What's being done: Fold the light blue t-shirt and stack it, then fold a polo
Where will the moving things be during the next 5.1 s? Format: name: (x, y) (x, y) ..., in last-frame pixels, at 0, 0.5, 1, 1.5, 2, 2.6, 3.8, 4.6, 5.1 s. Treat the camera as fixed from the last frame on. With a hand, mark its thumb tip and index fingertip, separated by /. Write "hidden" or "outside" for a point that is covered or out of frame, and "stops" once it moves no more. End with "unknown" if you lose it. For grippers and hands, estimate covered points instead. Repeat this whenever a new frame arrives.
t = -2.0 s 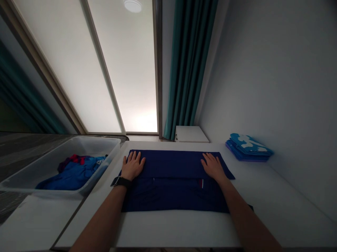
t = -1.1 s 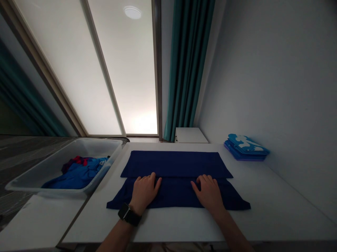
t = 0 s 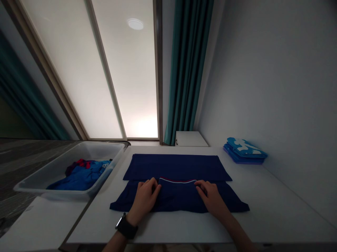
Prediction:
navy blue polo shirt: (177, 183) (177, 183) (177, 186) (178, 191) (178, 191) (178, 190) (175, 176) stops
left hand: (160, 184)/(157, 191) (158, 190)/(163, 193) (156, 203)/(161, 195) (164, 197)/(169, 190) (169, 220)/(172, 194) (157, 186)/(158, 172) (156, 171)/(158, 162) (149, 158)/(153, 155) (149, 149)/(152, 149)
right hand: (197, 187)/(194, 187) (201, 192)/(194, 189) (206, 205)/(201, 193) (201, 195)/(195, 196) (189, 215)/(186, 193) (189, 188)/(189, 172) (184, 171)/(185, 162) stops

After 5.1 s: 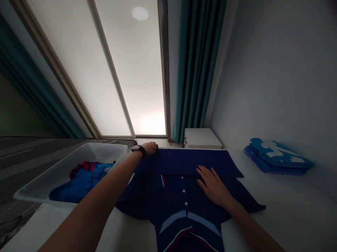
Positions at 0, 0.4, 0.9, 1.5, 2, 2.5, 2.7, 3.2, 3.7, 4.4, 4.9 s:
navy blue polo shirt: (184, 184) (183, 185) (184, 185) (183, 185) (183, 185) (183, 185) (183, 186) (183, 180) (182, 174) (184, 186) (185, 184)
left hand: (154, 150)/(158, 150) (154, 151)/(156, 150) (154, 150)/(154, 150) (152, 150)/(154, 150) (151, 150)/(152, 151) (147, 151)/(147, 151) (146, 150)/(146, 151) (145, 145)/(145, 145) (138, 140)/(139, 141) (125, 202)/(129, 196) (125, 191)/(127, 187)
right hand: (197, 180)/(195, 169) (197, 180)/(196, 170) (198, 181)/(195, 170) (210, 158)/(204, 154) (211, 153)/(208, 151) (216, 153)/(214, 153) (218, 154)/(216, 153) (219, 148)/(218, 147) (228, 140)/(228, 141) (255, 208)/(248, 203) (255, 199)/(249, 194)

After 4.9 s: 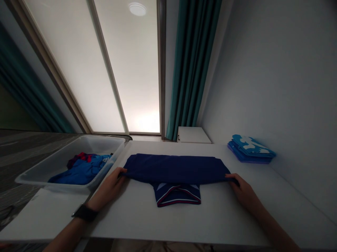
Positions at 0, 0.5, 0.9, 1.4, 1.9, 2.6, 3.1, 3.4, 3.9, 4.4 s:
navy blue polo shirt: (177, 172) (176, 176) (176, 176) (176, 176) (176, 176) (177, 177) (176, 178) (183, 175) (183, 175) (186, 174)
left hand: (125, 176)/(126, 173) (121, 192)/(122, 190) (124, 191)/(124, 188) (124, 190)/(125, 187) (124, 190)/(125, 187) (123, 190)/(125, 188) (123, 192)/(126, 189) (133, 204)/(140, 196) (129, 192)/(134, 187) (133, 168)/(136, 167)
right hand: (230, 180)/(227, 177) (233, 191)/(229, 187) (232, 192)/(229, 190) (231, 191)/(228, 191) (227, 188)/(227, 189) (171, 175)/(168, 176) (147, 180)/(143, 171) (160, 181)/(152, 172) (141, 199)/(140, 188) (141, 198)/(140, 195)

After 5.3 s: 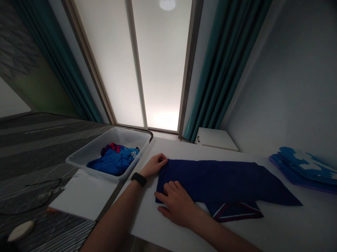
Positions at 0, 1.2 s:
right hand: (159, 209)/(158, 198) (167, 202)/(159, 194)

